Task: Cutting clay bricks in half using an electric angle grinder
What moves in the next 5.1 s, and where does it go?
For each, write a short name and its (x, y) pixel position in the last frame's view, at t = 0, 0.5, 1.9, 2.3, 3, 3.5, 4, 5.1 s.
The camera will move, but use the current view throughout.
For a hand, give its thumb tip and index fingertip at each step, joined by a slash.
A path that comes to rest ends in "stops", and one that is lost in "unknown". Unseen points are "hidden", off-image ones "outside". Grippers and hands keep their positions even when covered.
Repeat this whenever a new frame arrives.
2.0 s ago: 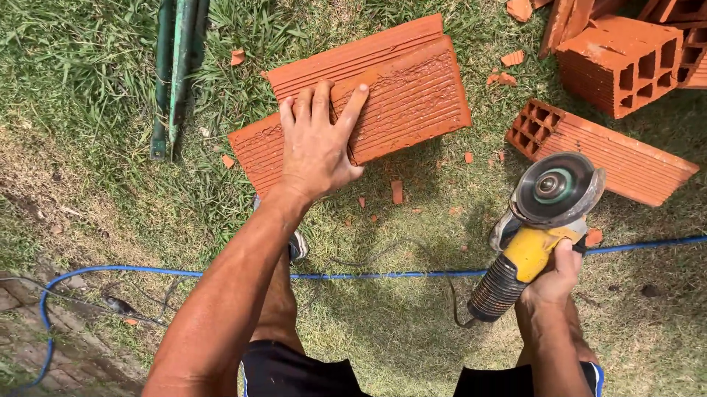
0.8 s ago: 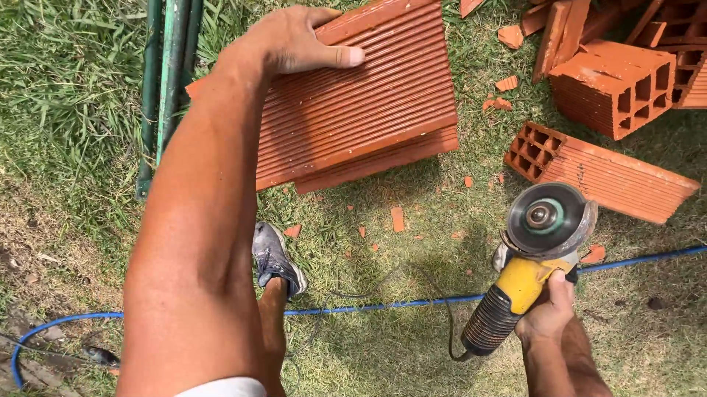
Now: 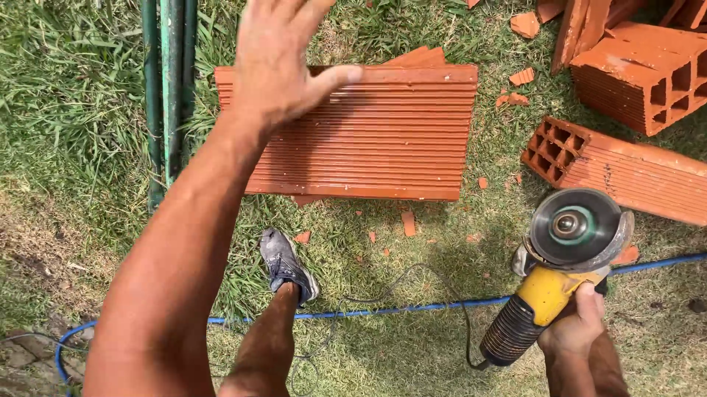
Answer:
yellow angle grinder: (550, 282) (564, 291) (431, 220) (443, 313) (431, 272) (408, 182) (406, 181) (407, 171)
ribbed hollow clay brick: (351, 132) (358, 154) (347, 162) stops
left hand: (368, 72)/outside (267, 170)/(266, 173) (466, 331)/(420, 262) outside/(430, 340) (459, 374)/(415, 303) (447, 299)/(400, 234) (446, 293)/(403, 230) (445, 278)/(402, 220)
right hand: (587, 287)/(583, 276) (600, 296)/(591, 292) (441, 199)/(460, 190) (453, 291)/(467, 277) (441, 241)/(458, 225) (415, 153)/(439, 145) (409, 148)/(433, 138) (403, 143)/(432, 134)

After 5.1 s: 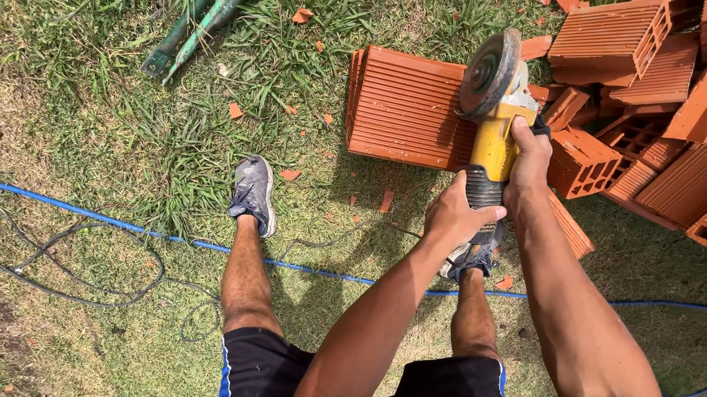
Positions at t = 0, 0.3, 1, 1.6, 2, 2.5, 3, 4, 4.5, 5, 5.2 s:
yellow angle grinder: (496, 135) (495, 135) (492, 137) (485, 151) (481, 186) (445, 235) (440, 235) stops
left hand: (498, 211)/(463, 171) (500, 212)/(465, 171) (498, 213)/(464, 173) (485, 225)/(466, 196) (472, 259)/(448, 209) (440, 290)/(417, 247) (429, 286)/(412, 245) (431, 285)/(413, 246) stops
right hand: (511, 113)/(515, 120) (509, 110)/(514, 122) (507, 112)/(510, 125) (501, 130)/(506, 138) (502, 172)/(509, 162) (458, 227)/(476, 209) (455, 230)/(473, 209) (455, 233)/(457, 240) (450, 232)/(470, 213) (447, 240)/(462, 224) (451, 241)/(462, 228)

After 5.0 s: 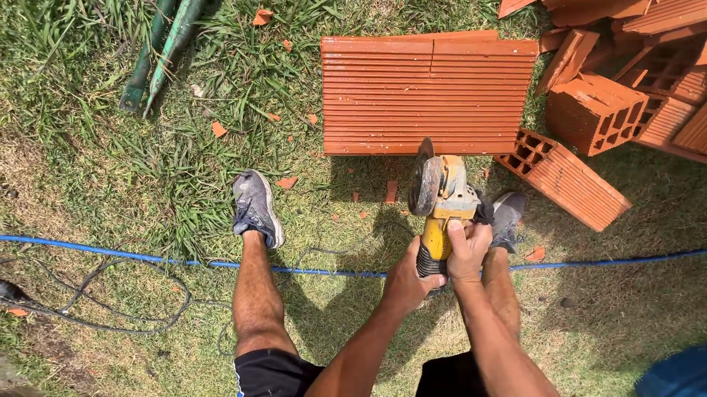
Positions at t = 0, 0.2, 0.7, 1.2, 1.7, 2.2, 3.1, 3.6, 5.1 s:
yellow angle grinder: (441, 221) (441, 221) (443, 215) (441, 212) (438, 217) (447, 201) (455, 190) (465, 170) (464, 115)
left hand: (445, 276)/(416, 236) (445, 276)/(417, 236) (450, 273)/(420, 233) (444, 268)/(418, 230) (444, 276)/(415, 237) (452, 263)/(425, 223) (472, 265)/(448, 237) (482, 251)/(459, 226) (484, 196)/(457, 171)
right hand: (453, 224)/(468, 204) (457, 225)/(469, 208) (459, 214)/(471, 195) (454, 213)/(468, 191) (453, 216)/(461, 201) (470, 197)/(479, 182) (465, 169)/(473, 180) (478, 149)/(483, 164) (468, 84)/(482, 99)

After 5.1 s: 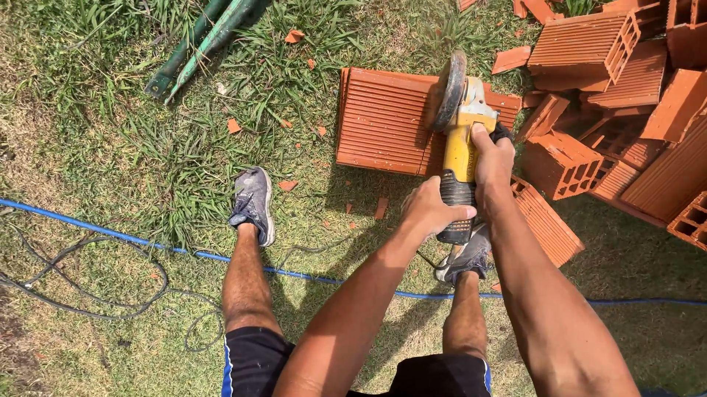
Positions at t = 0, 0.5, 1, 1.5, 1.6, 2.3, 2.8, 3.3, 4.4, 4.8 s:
yellow angle grinder: (461, 148) (463, 203) (434, 248) (434, 245) (434, 245) (446, 233) (430, 256) stops
left hand: (471, 214)/(451, 192) (468, 273)/(439, 232) (442, 311)/(412, 273) (436, 308)/(412, 268) (437, 309)/(413, 270) (450, 296)/(420, 257) (430, 318)/(408, 276) (436, 326)/(410, 284) (436, 320)/(403, 282) (438, 320)/(403, 284)
right hand: (467, 124)/(475, 138) (475, 179)/(478, 189) (449, 237)/(452, 245) (448, 237)/(453, 248) (451, 237)/(454, 246) (464, 223)/(469, 239) (439, 245)/(436, 259) (445, 254)/(439, 270) (446, 255)/(443, 264) (448, 259)/(445, 269)

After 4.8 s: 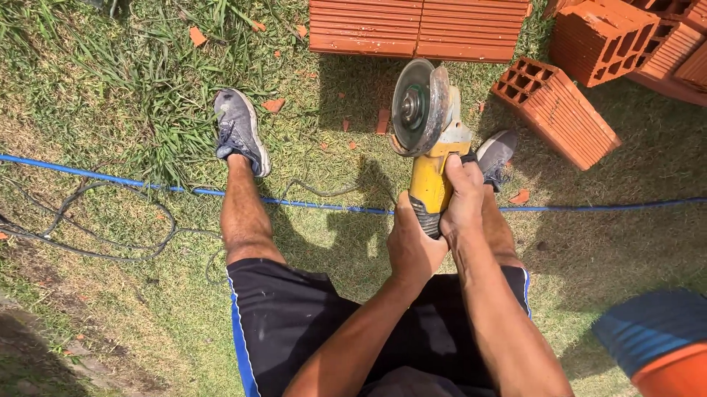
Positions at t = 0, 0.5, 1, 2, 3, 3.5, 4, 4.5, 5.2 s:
yellow angle grinder: (431, 161) (428, 160) (438, 161) (437, 127) (449, 93) (458, 57) (464, 30) outside (506, 152)
left hand: (443, 227)/(403, 192) (444, 223)/(405, 192) (444, 226)/(414, 193) (429, 192)/(411, 154) (434, 172)/(416, 128) (461, 146)/(431, 105) (465, 119)/(441, 81) (472, 83)/(442, 48) (412, 123)/(375, 84)
right hand: (454, 160)/(452, 173) (449, 148)/(450, 162) (448, 159)/(457, 174) (448, 117)/(452, 123) (466, 72)/(469, 91) (467, 30)/(474, 56) outside/(481, 27) outside (546, 129)/(521, 124)

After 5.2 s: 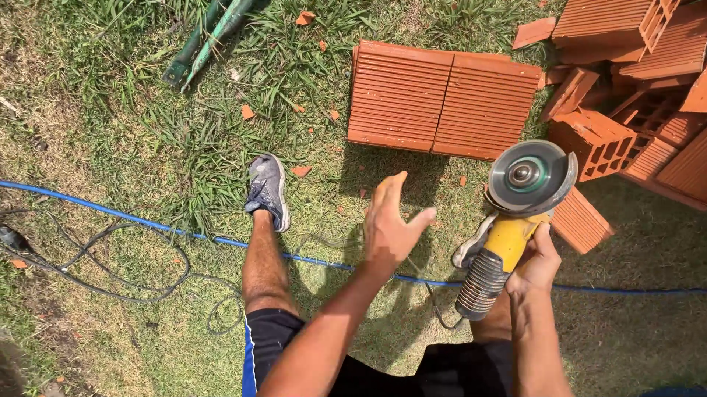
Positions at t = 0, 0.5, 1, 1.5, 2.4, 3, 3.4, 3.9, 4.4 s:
yellow angle grinder: (510, 236) (527, 263) (548, 273) (527, 268) (529, 271) (538, 270) (517, 228) (485, 194) (480, 198)
ribbed hollow clay brick: (442, 101) (435, 100) (450, 130) (450, 95) (441, 69) (447, 106) stops
left hand: (433, 210)/(402, 175) (368, 98)/(343, 99) (387, 160)/(366, 168) (358, 68)/(359, 98) (469, 103)/(509, 14) (456, 161)/(508, 88) (503, 306)/(478, 247) (484, 281)/(453, 226) (478, 282)/(450, 229)
right hand: (544, 221)/(523, 213) (558, 257)/(540, 245) (579, 269)/(565, 255) (557, 267)/(545, 258) (559, 268)/(548, 258) (574, 267)/(563, 260) (546, 213)/(532, 217) (508, 173)/(506, 176) (499, 179)/(500, 180)

